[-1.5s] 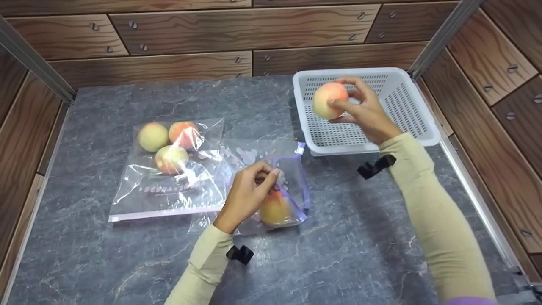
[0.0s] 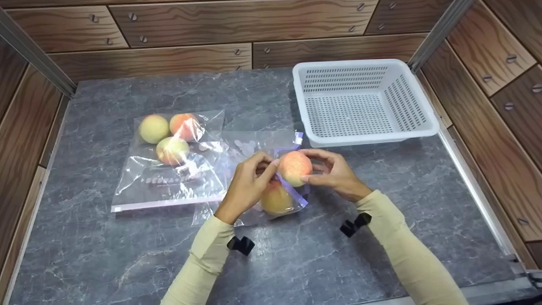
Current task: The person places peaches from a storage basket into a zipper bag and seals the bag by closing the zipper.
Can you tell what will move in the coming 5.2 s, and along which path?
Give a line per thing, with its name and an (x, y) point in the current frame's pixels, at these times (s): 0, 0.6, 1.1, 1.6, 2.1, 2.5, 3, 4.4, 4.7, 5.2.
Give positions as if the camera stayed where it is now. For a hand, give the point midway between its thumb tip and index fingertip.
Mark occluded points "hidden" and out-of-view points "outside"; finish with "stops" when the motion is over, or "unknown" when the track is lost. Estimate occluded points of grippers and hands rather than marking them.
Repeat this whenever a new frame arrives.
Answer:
red and yellow peach: (294, 168) (292, 165) (290, 163) (288, 165) (288, 169) (289, 170) (290, 169) (275, 165) (271, 163) (265, 160)
printed plastic bag with purple zipper: (257, 178) (257, 178) (257, 178) (258, 179) (258, 180) (258, 180) (259, 182) (270, 178) (269, 174) (268, 166)
left hand: (286, 169) (290, 169) (294, 168) (295, 168) (297, 169) (297, 167) (296, 166) (278, 153) (271, 156) (257, 150)
right hand: (307, 169) (302, 167) (297, 164) (297, 173) (296, 172) (301, 167) (310, 184) (310, 173) (312, 163) (316, 155)

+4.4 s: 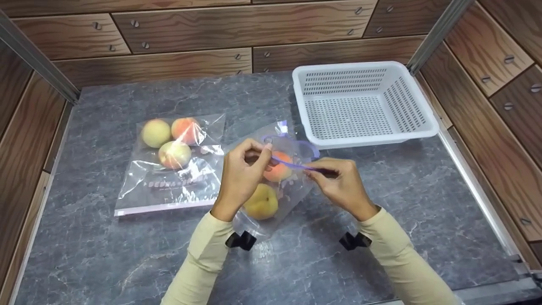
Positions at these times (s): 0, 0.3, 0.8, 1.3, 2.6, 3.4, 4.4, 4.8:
red and yellow peach: (276, 167) (272, 165) (266, 162) (271, 167) (279, 175) hidden (276, 173) (276, 172)
printed plastic bag with purple zipper: (271, 180) (270, 176) (269, 168) (273, 164) (278, 167) stops
left hand: (279, 156) (272, 158) (258, 153) (234, 128) (225, 144) (228, 147) (236, 146) (232, 144)
right hand: (311, 175) (312, 165) (316, 156) (329, 151) (348, 133) (231, 143) (259, 140) (272, 138)

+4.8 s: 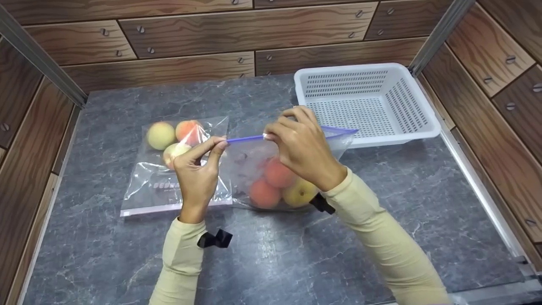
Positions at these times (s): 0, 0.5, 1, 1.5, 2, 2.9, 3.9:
red and yellow peach: (279, 173) (278, 172) (278, 171) (278, 171) (277, 172) (274, 168) (276, 158)
printed plastic bag with purple zipper: (279, 168) (279, 168) (279, 168) (278, 169) (278, 169) (272, 169) (265, 156)
left hand: (235, 145) (227, 144) (227, 143) (225, 143) (225, 143) (222, 145) (293, 205)
right hand: (274, 139) (303, 133) (324, 130) (338, 130) (348, 131) (292, 143) (295, 127)

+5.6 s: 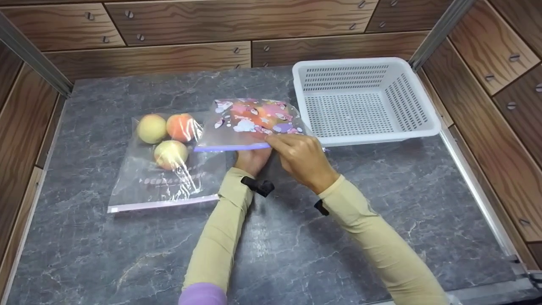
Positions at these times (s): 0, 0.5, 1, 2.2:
red and yellow peach: (262, 124) (260, 130) (259, 141) (260, 146)
printed plastic bag with purple zipper: (252, 125) (252, 137) (255, 147) (257, 159)
left hand: (260, 126) (274, 154) unknown
right hand: (282, 146) (276, 164) (277, 178) (281, 199)

